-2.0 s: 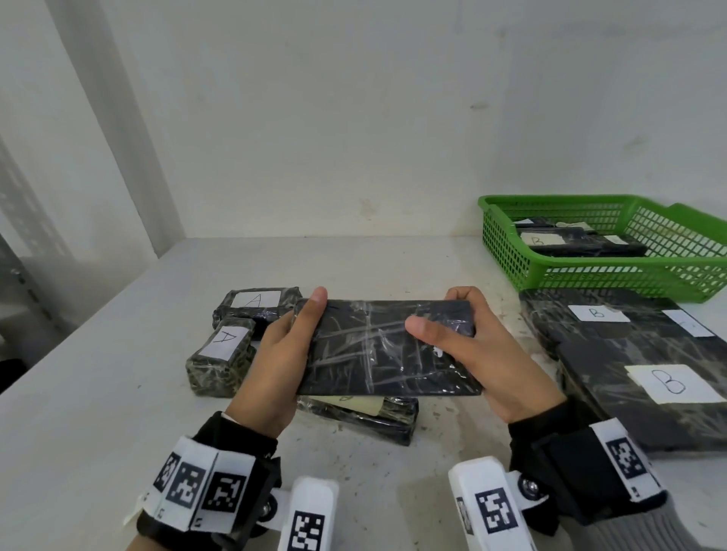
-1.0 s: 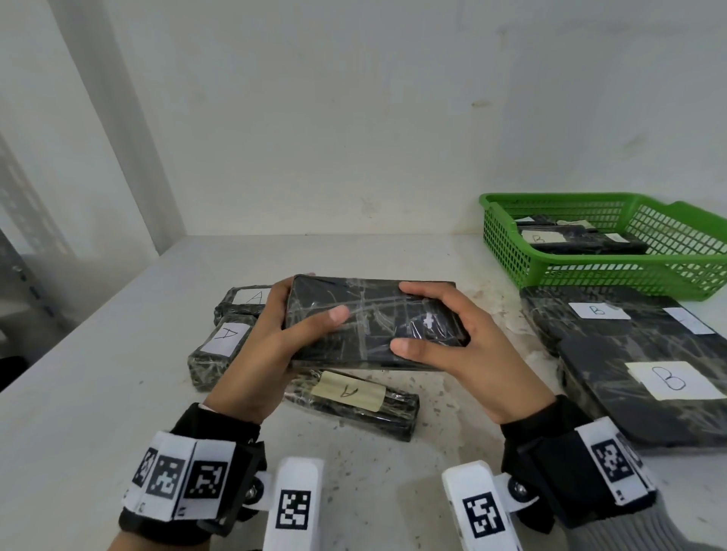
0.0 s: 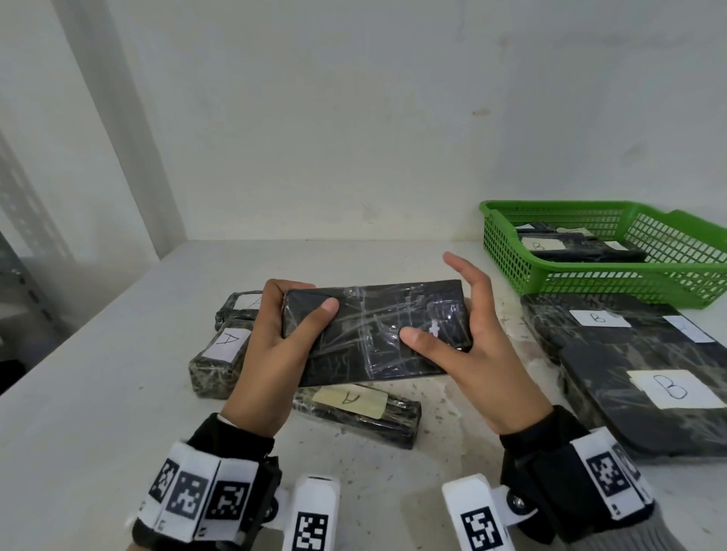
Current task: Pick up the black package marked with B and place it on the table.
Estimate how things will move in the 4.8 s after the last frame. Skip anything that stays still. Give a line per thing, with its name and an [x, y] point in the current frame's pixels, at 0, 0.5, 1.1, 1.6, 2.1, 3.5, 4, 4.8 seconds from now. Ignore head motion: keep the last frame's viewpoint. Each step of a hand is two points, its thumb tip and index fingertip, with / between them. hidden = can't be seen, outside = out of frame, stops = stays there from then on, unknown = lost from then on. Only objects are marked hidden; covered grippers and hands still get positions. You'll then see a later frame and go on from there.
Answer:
black box package with white B label: [377, 333] [371, 324] [383, 307] [387, 317] [388, 322] [388, 323] [368, 277] [412, 305]
left hand: [331, 304]/[317, 295] [329, 302]/[304, 272] [314, 289]/[319, 277] [344, 303]/[329, 308] [327, 299]/[321, 314] [355, 334]/[322, 301] [301, 272]/[316, 268] [351, 310]/[349, 255]
right hand: [406, 333]/[440, 253] [431, 313]/[422, 290] [460, 285]/[439, 293] [464, 276]/[454, 305] [460, 283]/[453, 311] [422, 316]/[439, 298] [483, 275]/[409, 264] [439, 314]/[418, 272]

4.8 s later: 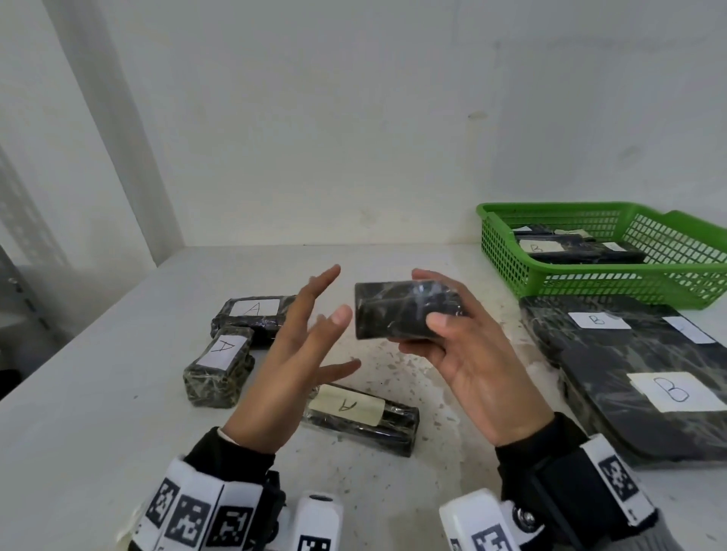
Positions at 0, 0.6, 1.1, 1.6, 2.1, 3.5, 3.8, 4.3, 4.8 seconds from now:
black box package with white B label: [407, 310] [385, 331] [389, 336] [396, 337] [396, 324] [392, 306] [388, 321] [384, 333] [389, 342]
left hand: [344, 316]/[343, 260] [361, 336]/[371, 307] [363, 333]/[373, 312] [361, 336]/[373, 310] [350, 317]/[367, 301] [365, 320]/[370, 282] [358, 329]/[365, 287] [353, 330]/[363, 306] [360, 326]/[369, 317]
right hand: [434, 319]/[413, 276] [425, 314]/[393, 298] [398, 333]/[394, 308] [398, 334]/[399, 305] [412, 329]/[404, 295] [400, 340]/[420, 292] [420, 322]/[399, 289] [432, 304]/[402, 316] [403, 320]/[402, 331]

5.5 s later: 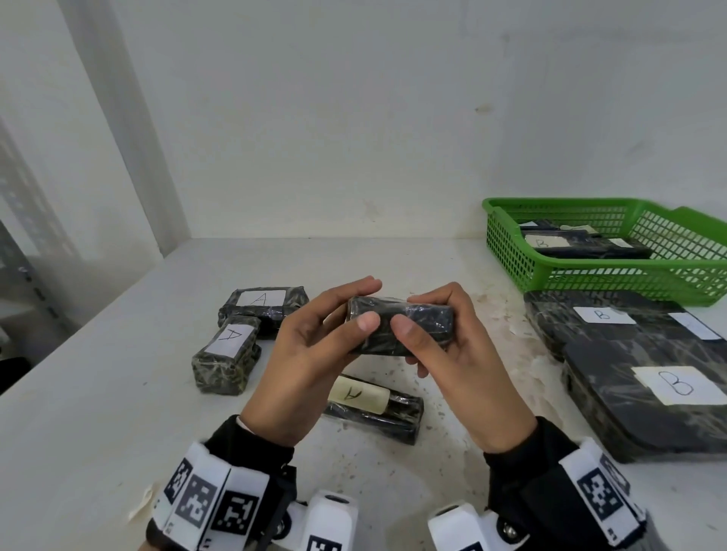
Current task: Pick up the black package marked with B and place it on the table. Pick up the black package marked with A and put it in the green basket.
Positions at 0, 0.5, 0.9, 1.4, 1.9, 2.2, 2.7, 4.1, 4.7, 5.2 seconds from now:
black box package with white B label: [400, 326] [411, 325] [365, 288] [400, 291] [591, 331] [709, 337] [692, 339] outside stops
slim black package with yellow A label: [366, 406] [366, 406] [366, 406] [366, 406] [366, 406] [366, 406] [366, 406] [360, 405] [367, 338] [390, 311]
left hand: [366, 322]/[378, 287] [394, 358]/[391, 295] [299, 267]/[327, 260] [308, 241]/[360, 254] [587, 273]/[568, 274] [682, 312]/[676, 302] [679, 347]/[688, 350] [323, 379]/[312, 353] [318, 320]/[316, 304] [365, 291]/[347, 263]
right hand: [399, 326]/[410, 313] [427, 299]/[425, 312] [418, 325]/[433, 276] [474, 299]/[458, 290] outside outside outside [403, 395]/[414, 377] [412, 355]/[422, 349] [408, 327]/[413, 322]

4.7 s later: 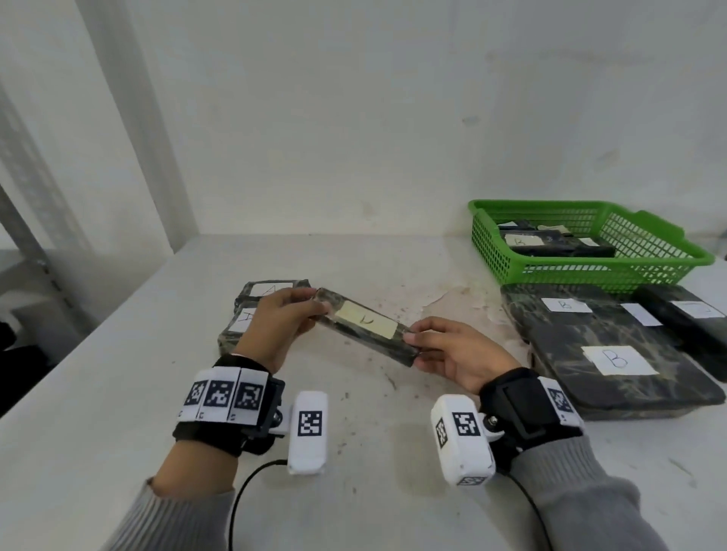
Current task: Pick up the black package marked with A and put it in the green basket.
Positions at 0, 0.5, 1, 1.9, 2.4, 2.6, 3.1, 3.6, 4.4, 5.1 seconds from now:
slim black package with yellow A label: [366, 325] [385, 303] [395, 320] [393, 317] [392, 321] [397, 322] [396, 325] [398, 324] [391, 312] [395, 310]
left hand: [324, 309]/[321, 296] [364, 285]/[348, 260] [382, 294]/[392, 306] [356, 300]/[366, 307] [367, 305]/[369, 308] [375, 304]/[375, 307] [376, 313]/[375, 313] [378, 315]/[376, 312] [368, 308]/[358, 294] [365, 296]/[368, 298]
right hand: [403, 339]/[412, 334] [400, 316]/[405, 312] [424, 300]/[423, 289] [433, 295]/[420, 306] [424, 296]/[414, 309] [423, 307]/[422, 313] [416, 309]/[418, 315] [415, 310]/[423, 315] [420, 321]/[421, 284] [432, 296]/[424, 298]

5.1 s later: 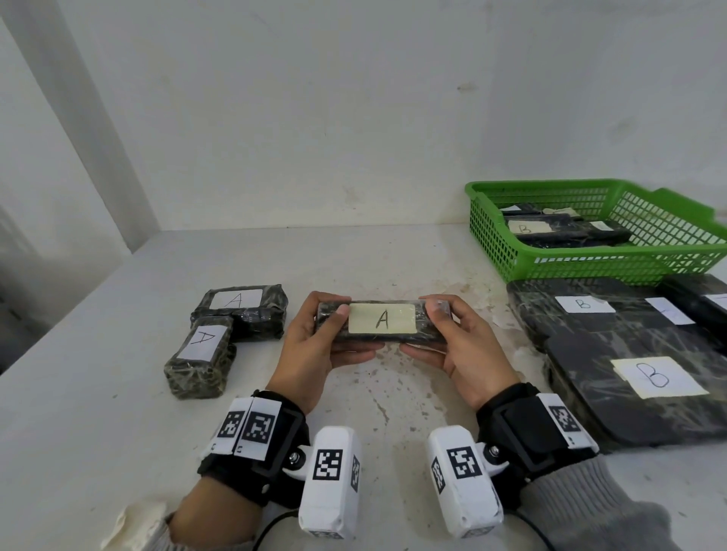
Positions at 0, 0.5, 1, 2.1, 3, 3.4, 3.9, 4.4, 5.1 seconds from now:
slim black package with yellow A label: [383, 320] [389, 325] [385, 316] [388, 317] [391, 319] [389, 317] [380, 306] [378, 310] [385, 314]
left hand: [346, 304]/[350, 307] [347, 299]/[351, 310] [340, 302]/[342, 293] [367, 304]/[353, 313] [374, 309]/[357, 313] [361, 310]/[349, 316] [349, 295]/[342, 303] [330, 308]/[334, 295] [350, 298]/[351, 293]
right hand: [428, 300]/[418, 303] [428, 303]/[425, 309] [426, 300]/[424, 307] [417, 300]/[421, 311] [407, 308]/[424, 314] [414, 303]/[425, 312] [444, 285]/[433, 300] [431, 292]/[414, 285] [440, 286]/[419, 286]

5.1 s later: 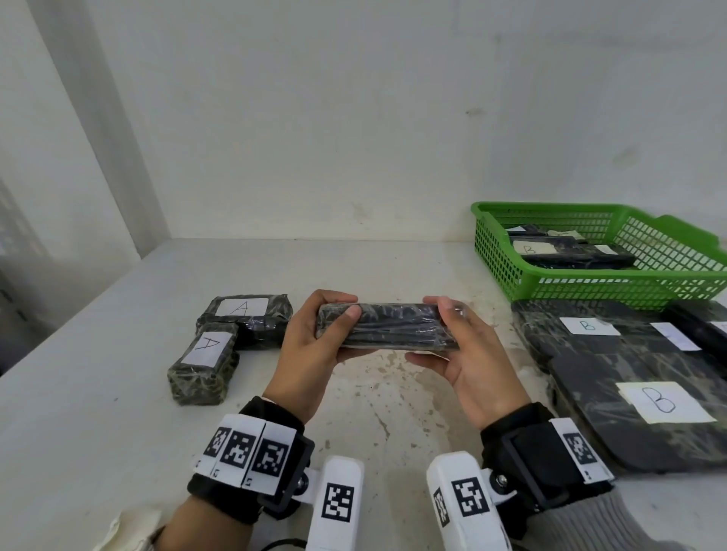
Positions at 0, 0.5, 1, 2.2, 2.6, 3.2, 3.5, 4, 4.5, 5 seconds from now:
slim black package with yellow A label: [389, 326] [393, 334] [396, 337] [385, 311] [387, 313] [386, 315] [391, 317] [396, 320] [396, 331] [395, 332]
left hand: [355, 310]/[356, 304] [362, 315]/[354, 321] [376, 319]/[356, 325] [349, 308]/[340, 288] [354, 320]/[343, 290] [350, 308]/[346, 325] [360, 299]/[350, 319] [362, 310]/[344, 327] [371, 326]/[344, 336] [371, 330]/[348, 337]
right hand: [444, 300]/[423, 301] [428, 312]/[433, 313] [417, 319]/[440, 319] [437, 310]/[442, 275] [445, 307]/[444, 276] [447, 308]/[432, 297] [450, 301]/[440, 315] [453, 302]/[455, 325] [429, 311]/[447, 330] [415, 317]/[433, 325]

